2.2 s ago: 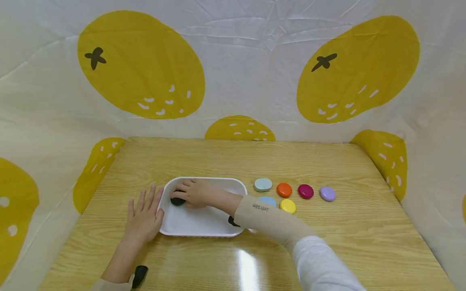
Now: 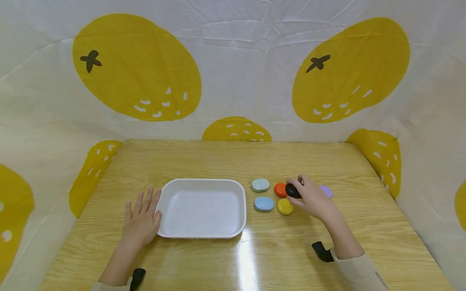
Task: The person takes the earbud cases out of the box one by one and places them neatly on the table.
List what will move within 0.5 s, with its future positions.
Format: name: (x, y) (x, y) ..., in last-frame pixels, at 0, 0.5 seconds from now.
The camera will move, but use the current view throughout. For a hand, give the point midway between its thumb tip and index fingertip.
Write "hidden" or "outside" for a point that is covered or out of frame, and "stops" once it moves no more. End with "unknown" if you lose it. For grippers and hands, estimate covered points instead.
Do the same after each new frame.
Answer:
black oval earbud case: (293, 191) (306, 206)
right hand: (286, 192) (300, 207)

